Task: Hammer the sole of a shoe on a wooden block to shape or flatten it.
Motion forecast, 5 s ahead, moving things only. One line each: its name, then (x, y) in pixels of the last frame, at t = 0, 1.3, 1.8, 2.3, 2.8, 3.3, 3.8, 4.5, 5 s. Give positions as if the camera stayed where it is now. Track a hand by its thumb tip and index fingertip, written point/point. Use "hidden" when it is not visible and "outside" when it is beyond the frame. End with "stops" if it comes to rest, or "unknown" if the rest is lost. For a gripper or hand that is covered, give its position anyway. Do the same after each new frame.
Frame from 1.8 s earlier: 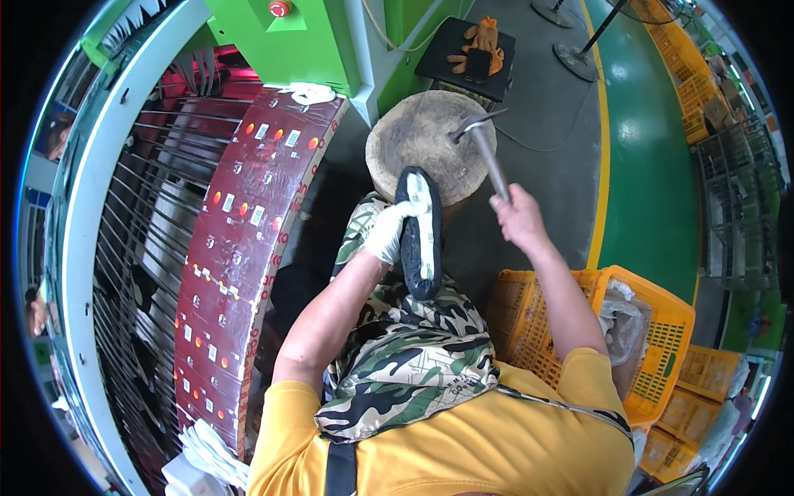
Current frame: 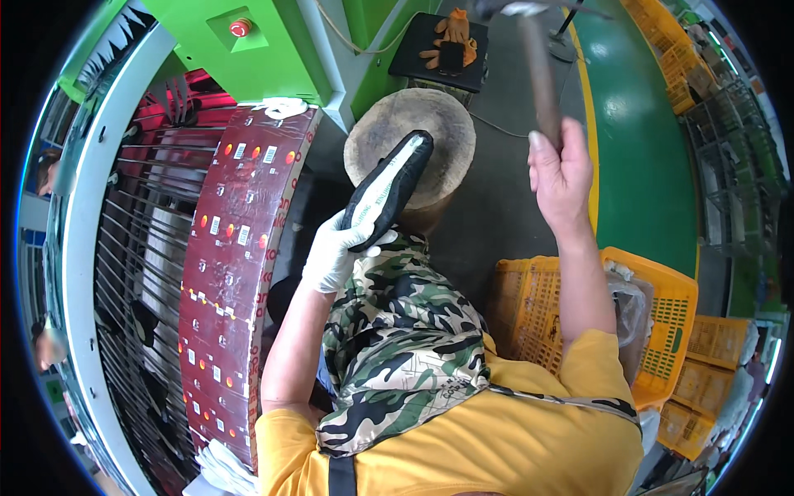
claw hammer with wooden handle: (540, 72) (465, 115) (535, 95) (479, 146) (512, 109) (604, 143) (463, 161) (469, 125) (462, 144)
black shoe with pale sole: (387, 190) (383, 181) (378, 187) (384, 188) (380, 188) (378, 187) (371, 188) (371, 190) (345, 222)
right hand: (525, 143)/(532, 144) (472, 172)/(490, 170) (502, 164)/(505, 157) (477, 195)/(489, 197) (495, 182)/(501, 180) (528, 184)/(530, 172) (473, 204)/(478, 206) (467, 180)/(481, 178) (457, 168)/(461, 172)

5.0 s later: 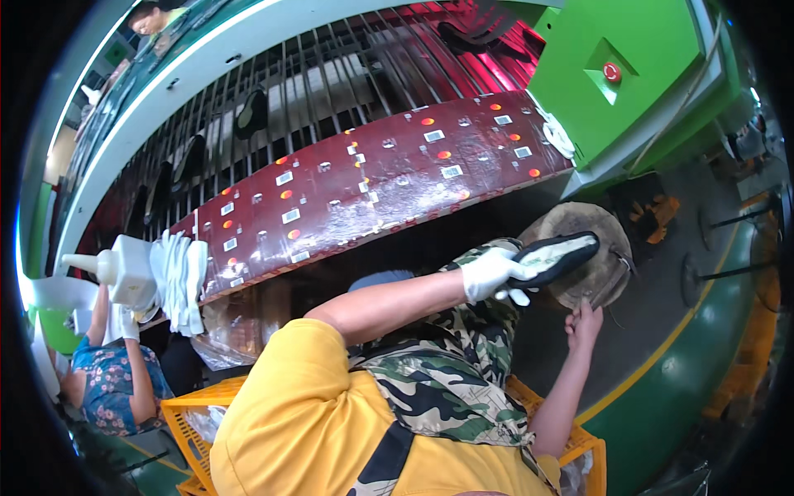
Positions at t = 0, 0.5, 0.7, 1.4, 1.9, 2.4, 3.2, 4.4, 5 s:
claw hammer with wooden handle: (608, 286) (595, 273) (594, 271) (595, 270) (590, 262) (597, 272) (594, 269) stops
black shoe with pale sole: (550, 259) (508, 241) (423, 155) (322, 66) (350, 65) stops
left hand: (534, 272)/(538, 274) (485, 254)/(496, 261) (414, 193)/(438, 189) (332, 92)/(338, 101) (342, 103)/(342, 109) (362, 109)/(352, 102) (370, 115)/(360, 113) stops
right hand: (590, 296)/(588, 300) (580, 281)/(580, 287) (579, 276)/(579, 282) (578, 281)/(577, 286) (569, 274)/(568, 279) (575, 283)/(575, 287) (571, 282)/(570, 287) stops

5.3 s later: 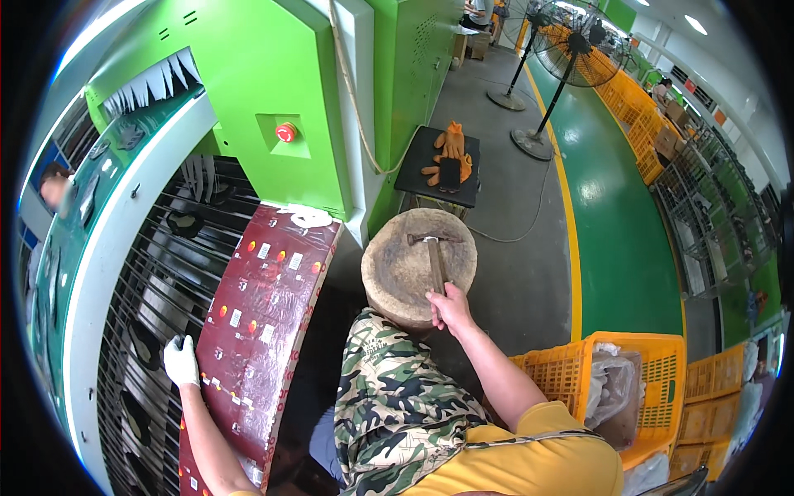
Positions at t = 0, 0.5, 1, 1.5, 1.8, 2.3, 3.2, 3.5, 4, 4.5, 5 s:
black shoe with pale sole: (184, 223) (184, 223) (184, 223) (184, 223) (184, 223) (184, 223) (184, 223) (184, 223) (184, 223) (184, 223) (179, 239)
left hand: (187, 338)/(179, 339) (179, 341)/(171, 347) (182, 341)/(182, 351) (180, 342)/(179, 351) (179, 341)/(181, 350) (179, 342)/(173, 347) (178, 340)/(169, 339) (185, 336)/(179, 334) (186, 339)/(182, 340) (187, 337)/(183, 338) (174, 245)/(182, 256)
right hand: (427, 294)/(431, 295) (426, 294)/(429, 295) (426, 293)/(430, 295) (428, 292)/(432, 294) (427, 292)/(430, 295) (423, 285)/(427, 289) (411, 284)/(417, 283) (420, 286)/(433, 275) (425, 282)/(428, 282) (426, 284)/(430, 284) (426, 295)/(430, 292)

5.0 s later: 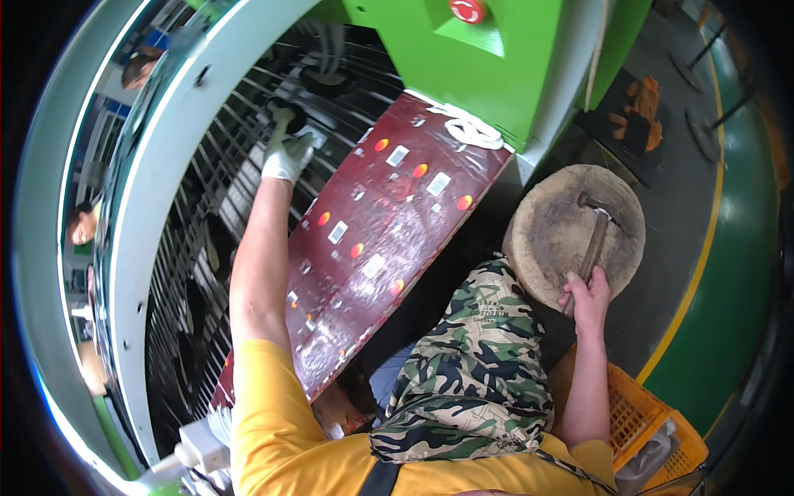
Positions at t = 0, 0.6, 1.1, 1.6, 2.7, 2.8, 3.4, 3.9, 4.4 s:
claw hammer with wooden handle: (593, 247) (593, 249) (592, 237) (620, 263) (682, 271) (702, 258) (693, 266) (679, 268) (669, 254)
black shoe with pale sole: (287, 118) (344, 109) (477, 436) (616, 394) (599, 241) (598, 235) (596, 226) stops
left hand: (284, 118)/(295, 129) (295, 120)/(293, 116) (322, 231)/(335, 218) (505, 281)/(495, 264) (608, 232)/(610, 196) (617, 236)/(621, 200) (626, 237)/(626, 200) (617, 229)/(617, 189) (604, 218)/(604, 185)
right hand: (572, 274)/(576, 271) (569, 276)/(575, 272) (568, 261)/(572, 260) (600, 304)/(611, 286) (661, 334)/(677, 310) (660, 331)/(675, 309) (666, 328)/(694, 300) (655, 333)/(679, 305) (643, 318)/(659, 301)

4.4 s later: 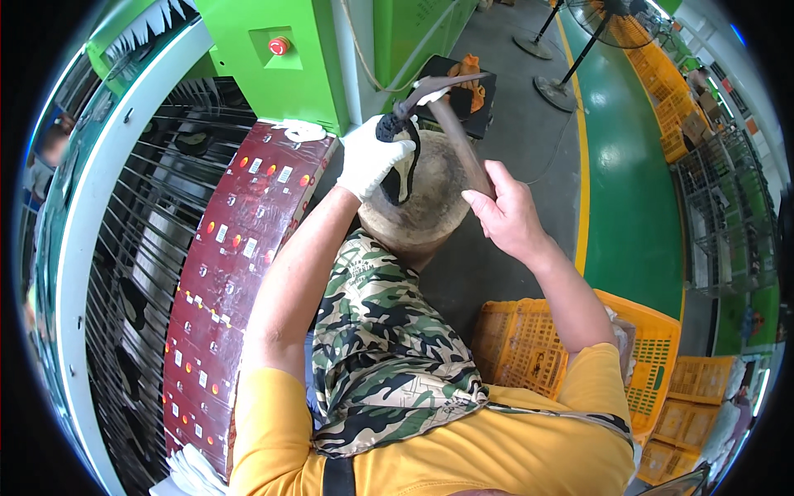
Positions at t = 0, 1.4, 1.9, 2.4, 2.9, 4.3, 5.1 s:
claw hammer with wooden handle: (457, 138) (444, 205) (459, 200) (442, 211) (446, 208) (448, 225) (446, 201)
black shoe with pale sole: (398, 157) (382, 171) (407, 272) (403, 278) stops
left hand: (404, 147)/(400, 127) (395, 162)/(380, 141) (411, 251)/(416, 253) (407, 254)/(412, 254) stops
right hand: (464, 194)/(473, 177) (446, 236)/(457, 230) (462, 228)/(465, 225) (447, 252)/(452, 244) (455, 251)/(461, 243) (460, 263)/(464, 258) (451, 251)/(458, 249)

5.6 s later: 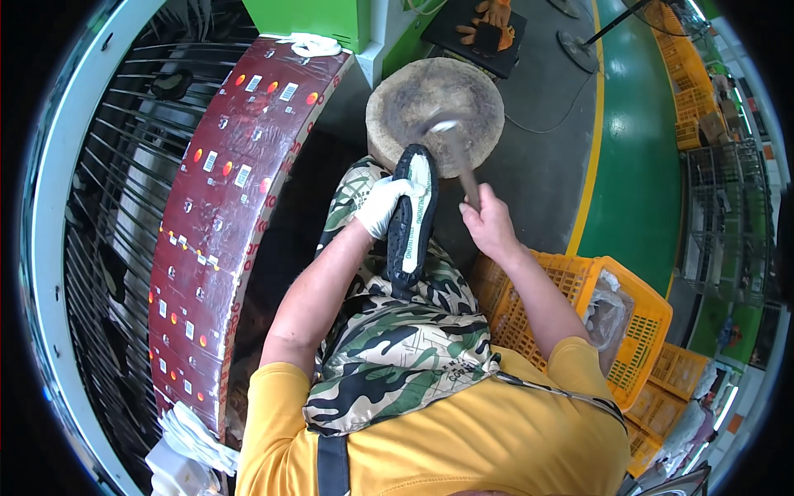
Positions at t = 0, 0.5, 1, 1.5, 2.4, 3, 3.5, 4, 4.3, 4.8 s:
claw hammer with wooden handle: (462, 161) (477, 153) (473, 159) (491, 143) (465, 172) (468, 176) (500, 125) (499, 95) (477, 125) (496, 115)
black shoe with pale sole: (411, 216) (403, 203) (392, 180) (378, 148) (372, 146) (389, 187) (414, 171) (419, 154) stops
left hand: (418, 189)/(421, 188) (395, 174)/(403, 169) (378, 167)/(367, 155) (355, 136)/(354, 128) (358, 145)/(353, 132) (336, 192)/(365, 195) (403, 213)/(416, 195) (420, 190)/(426, 176) (421, 191)/(424, 178) (419, 195)/(421, 186)
right hand: (461, 205)/(474, 200) (464, 186)/(469, 192) (464, 184)/(461, 186) (472, 188)/(475, 181) (462, 210)/(476, 201) (467, 212)/(479, 203) (496, 172)/(506, 169) (501, 146)/(520, 135) (484, 168)/(499, 160) (484, 167)/(498, 160)

